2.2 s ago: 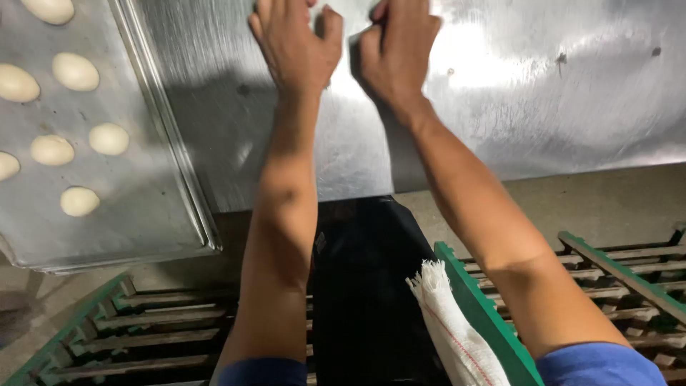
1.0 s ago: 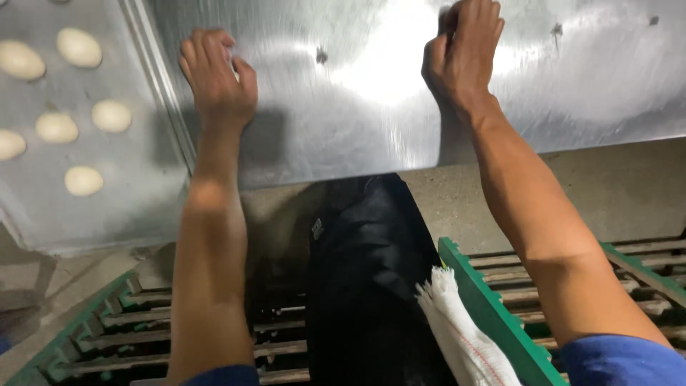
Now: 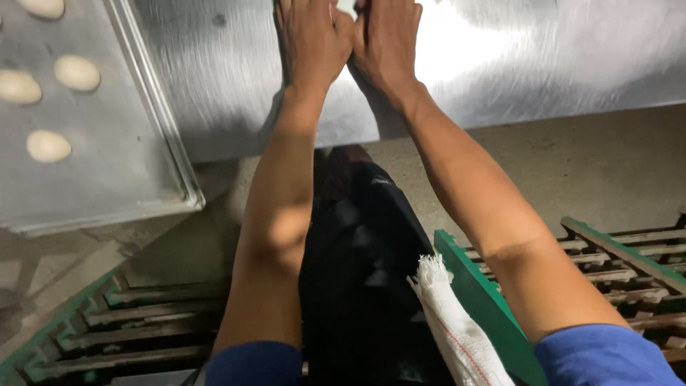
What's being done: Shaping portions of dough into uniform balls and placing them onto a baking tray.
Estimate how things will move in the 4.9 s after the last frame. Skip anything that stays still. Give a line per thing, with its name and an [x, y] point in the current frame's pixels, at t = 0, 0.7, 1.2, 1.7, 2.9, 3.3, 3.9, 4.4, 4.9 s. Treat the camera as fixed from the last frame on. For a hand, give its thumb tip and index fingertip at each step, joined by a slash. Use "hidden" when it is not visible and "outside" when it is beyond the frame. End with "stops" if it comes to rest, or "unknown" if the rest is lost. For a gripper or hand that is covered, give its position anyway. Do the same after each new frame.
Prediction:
round dough ball: hidden [239, 68] hidden hidden hidden [293, 15] [278, 21] [295, 50] [254, 69]
round dough ball: hidden hidden hidden hidden hidden [371, 8] hidden hidden [358, 49]
left hand: [336, 16]/[333, 8] [242, 69]/[237, 55] unknown
right hand: [362, 16]/[367, 5] [455, 46]/[458, 34] unknown

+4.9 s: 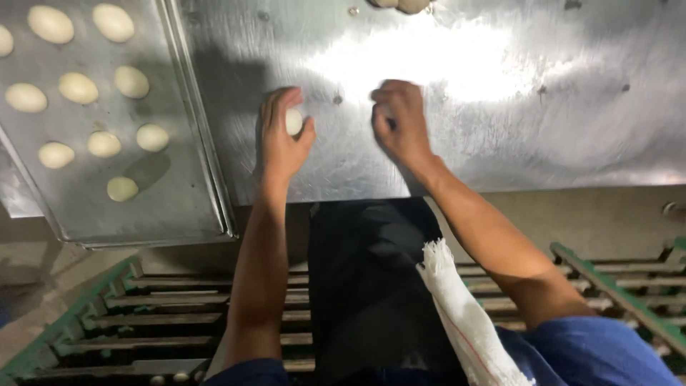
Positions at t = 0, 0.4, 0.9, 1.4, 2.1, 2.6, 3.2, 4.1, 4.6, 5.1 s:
round dough ball: [293, 120] [286, 118] [275, 137] [75, 149] [79, 142] [84, 144] [76, 140] [59, 146] [50, 149] [50, 149]
round dough ball: [386, 112] [393, 98] [386, 97] [171, 142] [175, 130] [168, 132] [175, 128] [148, 136] [133, 140] [133, 140]
left hand: [313, 119]/[299, 89] [300, 144]/[269, 112] [287, 145]/[271, 122] [105, 154]/[73, 134] [107, 150]/[73, 128] [110, 147]/[81, 132] [108, 151]/[72, 123] [121, 120]/[82, 75] [68, 123]/[22, 92] [1, 129]/outside
right hand: [381, 103]/[380, 90] [385, 125]/[408, 82] [374, 109]/[387, 87] [173, 150]/[171, 126] [180, 142]/[175, 112] [180, 142]/[167, 112] [184, 138]/[180, 110] [168, 101]/[175, 57] [174, 92]/[172, 51] [145, 101]/[146, 52]

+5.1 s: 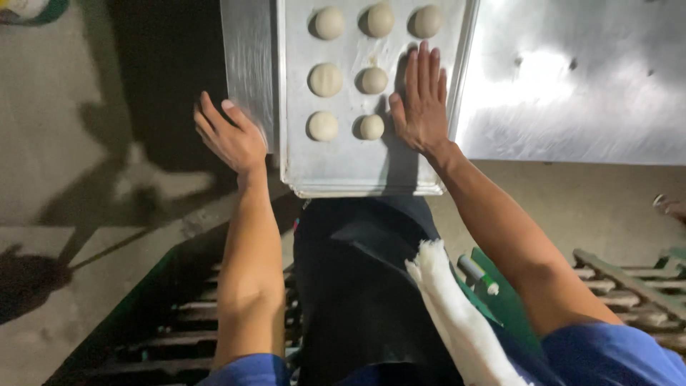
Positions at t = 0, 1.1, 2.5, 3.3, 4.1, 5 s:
left hand: [227, 103]/[201, 92] [224, 108]/[210, 104] [220, 122]/[210, 117] [221, 118]/[210, 112] [226, 115]/[215, 111] [227, 114]/[220, 111]
right hand: [397, 95]/[417, 52] [339, 106]/[362, 62] [406, 7]/outside [362, 5]/outside outside [294, 12]/outside

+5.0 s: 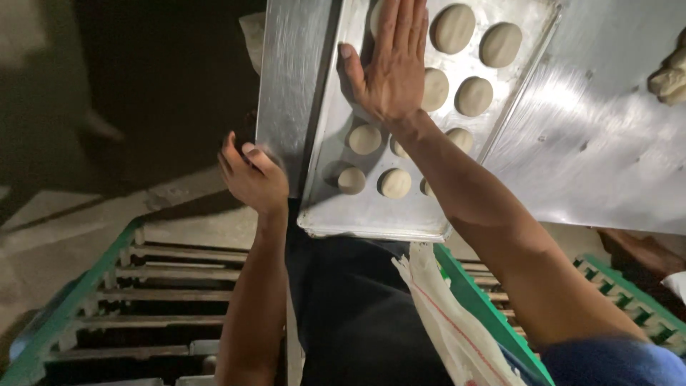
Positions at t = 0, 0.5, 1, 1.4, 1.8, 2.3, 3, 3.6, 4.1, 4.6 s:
metal baking tray with dough balls: [420, 107] [420, 107] [420, 107] [420, 107] [426, 119] [438, 120] [507, 160] [471, 223] [428, 246] [442, 240]
round dough ball: [352, 180] [352, 180] [352, 180] [352, 180] [352, 180] [373, 172] [405, 159] [411, 200] [402, 213] hidden
round dough ball: [429, 187] [429, 187] [429, 187] [429, 187] [429, 187] [457, 181] [454, 210] [429, 259] [392, 267] hidden
left hand: [246, 147]/[234, 136] [255, 146]/[240, 137] [258, 148]/[245, 137] [257, 155]/[244, 140] [330, 225]/[322, 213] [351, 209]/[348, 202] [416, 178]/[399, 179] [440, 212]/[429, 207] [462, 233]/[455, 216] [405, 188]/[410, 174]
right hand: [345, 46]/outside [438, 49]/[467, 7] [475, 67]/[506, 32] [517, 66]/[514, 44] [476, 238]/[476, 227] [485, 215]/[465, 220] [466, 253]/[449, 252] [412, 285]/[405, 275] [368, 278]/[378, 271] [408, 250]/[414, 254]

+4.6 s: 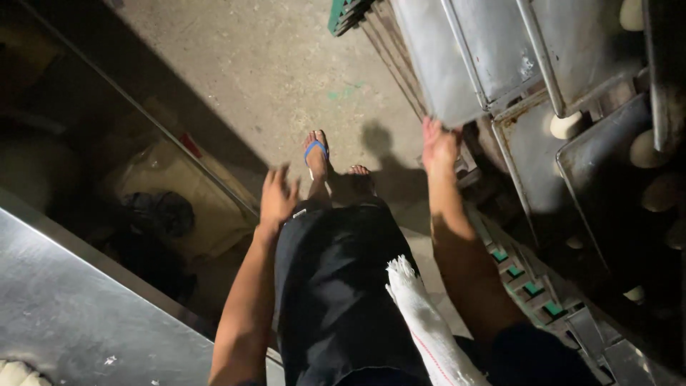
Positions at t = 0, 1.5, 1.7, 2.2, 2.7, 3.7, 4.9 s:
metal baking tray with dough balls: [450, 54] [450, 118] hidden hidden hidden hidden hidden
left hand: [296, 179]/[286, 164] [238, 335]/[252, 319] outside/[245, 383] [277, 328]/[291, 319] [175, 219]/[180, 97] [327, 294]/[324, 269] [255, 222]/[205, 235]
right hand: [438, 125]/[456, 109] outside outside [467, 189]/[468, 152] [272, 303]/[198, 263] [122, 87]/[49, 69] [174, 121]/[164, 101]

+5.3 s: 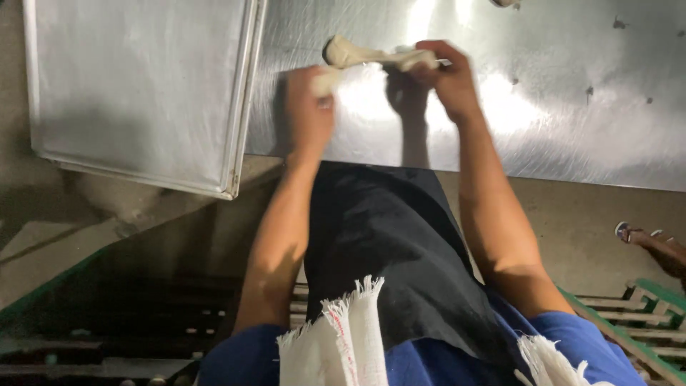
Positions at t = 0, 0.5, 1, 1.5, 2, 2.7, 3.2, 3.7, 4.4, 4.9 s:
small dough portion: [325, 83] [302, 80] [312, 129] [346, 79] [333, 90] [316, 103] hidden hidden [314, 49] hidden
small dough portion: [345, 51] [339, 48] [360, 44] [466, 113] hidden hidden hidden hidden hidden hidden
lump of dough: [416, 60] [528, 2] hidden hidden hidden hidden hidden hidden hidden hidden
left hand: [329, 91]/[322, 70] [314, 89]/[299, 63] [324, 132]/[309, 117] [356, 74]/[346, 66] [422, 50]/[419, 41] [323, 98]/[321, 85] unknown
right hand: [415, 65]/[416, 49] outside [356, 48]/[355, 26] [465, 101]/[473, 87] [429, 53]/[444, 45] [464, 108]/[472, 95] unknown

